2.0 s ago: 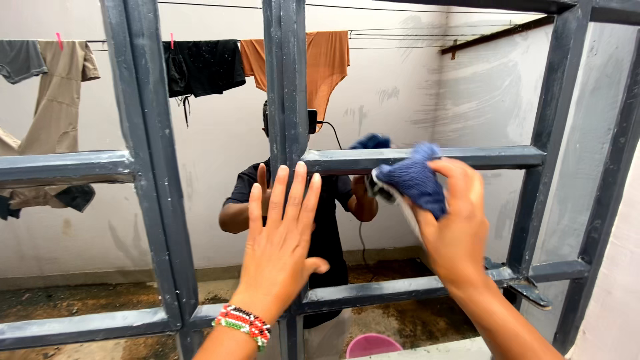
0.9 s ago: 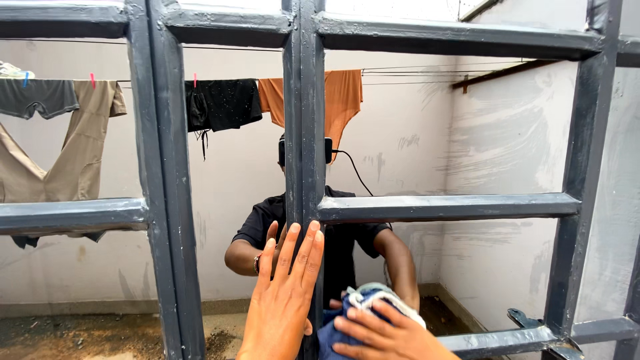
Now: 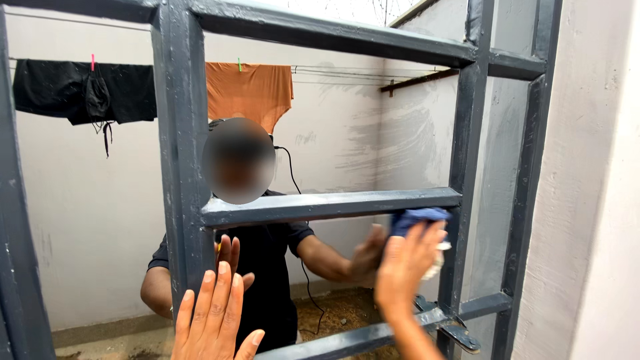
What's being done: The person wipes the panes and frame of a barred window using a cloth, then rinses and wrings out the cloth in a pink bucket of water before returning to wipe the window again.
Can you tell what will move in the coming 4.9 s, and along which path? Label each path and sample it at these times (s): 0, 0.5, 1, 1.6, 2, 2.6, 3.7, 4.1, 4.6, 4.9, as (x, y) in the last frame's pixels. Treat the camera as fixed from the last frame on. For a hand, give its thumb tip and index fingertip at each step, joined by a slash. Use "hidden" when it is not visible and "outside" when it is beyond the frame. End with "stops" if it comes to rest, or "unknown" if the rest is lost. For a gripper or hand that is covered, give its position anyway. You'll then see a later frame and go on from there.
blue cloth with white trim: (422, 235) (340, 281) (350, 264) (404, 241) (292, 261) (420, 238) outside outside outside outside
left hand: (259, 307)/(238, 259) (285, 325)/(245, 272) (283, 320)/(243, 269) (275, 313)/(235, 259) (278, 314)/(236, 254) (238, 340)/(205, 283) outside/(201, 321) outside outside outside
right hand: (391, 241)/(421, 217) (340, 295)/(364, 266) (334, 280)/(370, 245) (382, 240)/(423, 220) (256, 283)/(282, 241) (405, 253)/(428, 223) outside/(255, 350) outside outside outside

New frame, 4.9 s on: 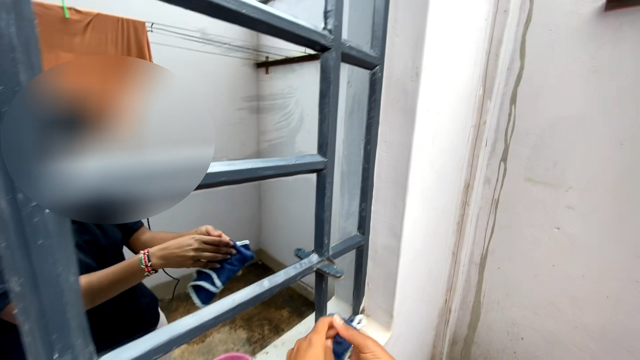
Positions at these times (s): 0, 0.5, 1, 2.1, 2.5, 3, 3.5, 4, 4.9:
blue cloth with white trim: (343, 338) (380, 215) (348, 148) (369, 93) (356, 68) (360, 140) (349, 245) (356, 274) outside
left hand: (323, 335)/(330, 314) (336, 169)/(344, 152) (341, 129)/(355, 97) (345, 125)/(349, 92) (341, 127)/(346, 92) (343, 126)/(347, 90) (353, 165)/(360, 136) (329, 257)/(320, 229) outside
right hand: (348, 319)/(338, 312) (393, 201)/(398, 191) (340, 171)/(341, 152) (356, 108)/(365, 89) (350, 86)/(354, 61) (351, 155)/(360, 136) (355, 265)/(344, 246) (364, 267)/(353, 252) outside

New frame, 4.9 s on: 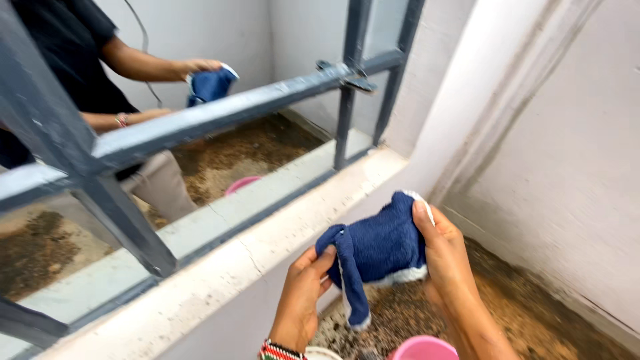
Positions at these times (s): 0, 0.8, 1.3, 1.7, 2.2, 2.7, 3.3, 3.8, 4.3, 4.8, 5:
blue cloth with white trim: (375, 250) outside (590, 339) (514, 355) outside outside outside outside outside outside outside
left hand: (328, 243)/(340, 244) (561, 320)/(562, 327) (546, 306)/(529, 297) (477, 347)/(470, 335) outside outside outside outside outside outside outside
right hand: (419, 203)/(397, 203) outside outside/(632, 315) (563, 352)/(545, 345) outside outside outside outside outside outside outside

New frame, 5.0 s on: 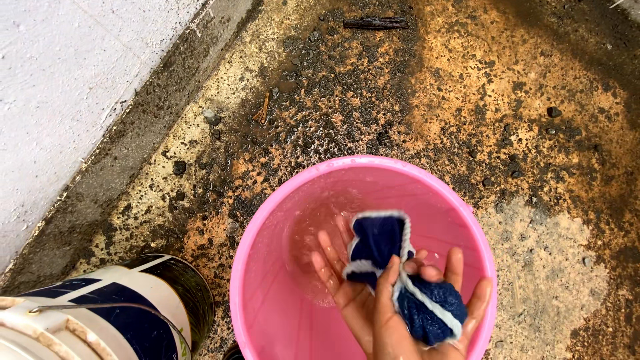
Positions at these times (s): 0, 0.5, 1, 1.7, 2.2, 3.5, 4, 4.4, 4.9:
blue cloth with white trim: (402, 277) (400, 295) (372, 296) (343, 233) (343, 248) (343, 288) (357, 273) (360, 269) (347, 251)
left hand: (391, 255)/(404, 236) (402, 306)/(409, 297) (385, 322)/(367, 313) (321, 271)/(310, 266) (330, 272)/(337, 281) (314, 237)/(329, 251) (329, 271)/(344, 243) (329, 266)/(314, 247) (343, 275)/(326, 258)
right hand: (467, 289)/(446, 261) (389, 253)/(363, 220) (351, 245)/(357, 263) (383, 221)/(374, 213) (331, 292)/(329, 287) (353, 256)/(345, 269) (357, 303)/(355, 249) (381, 304)/(368, 251) (383, 284)/(376, 276)

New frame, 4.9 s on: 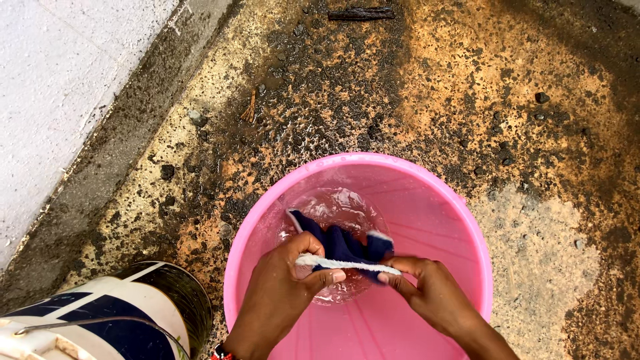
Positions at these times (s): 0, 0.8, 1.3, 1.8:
blue cloth with white trim: (342, 250) (326, 260) (338, 257) (337, 222)
left hand: (339, 275)/(321, 258) (307, 231)/(306, 229) (318, 217)/(328, 223) (325, 216)/(345, 224)
right hand: (380, 281)/(372, 273) (342, 230)/(343, 232) (337, 215)/(335, 233) (345, 205)/(341, 235)

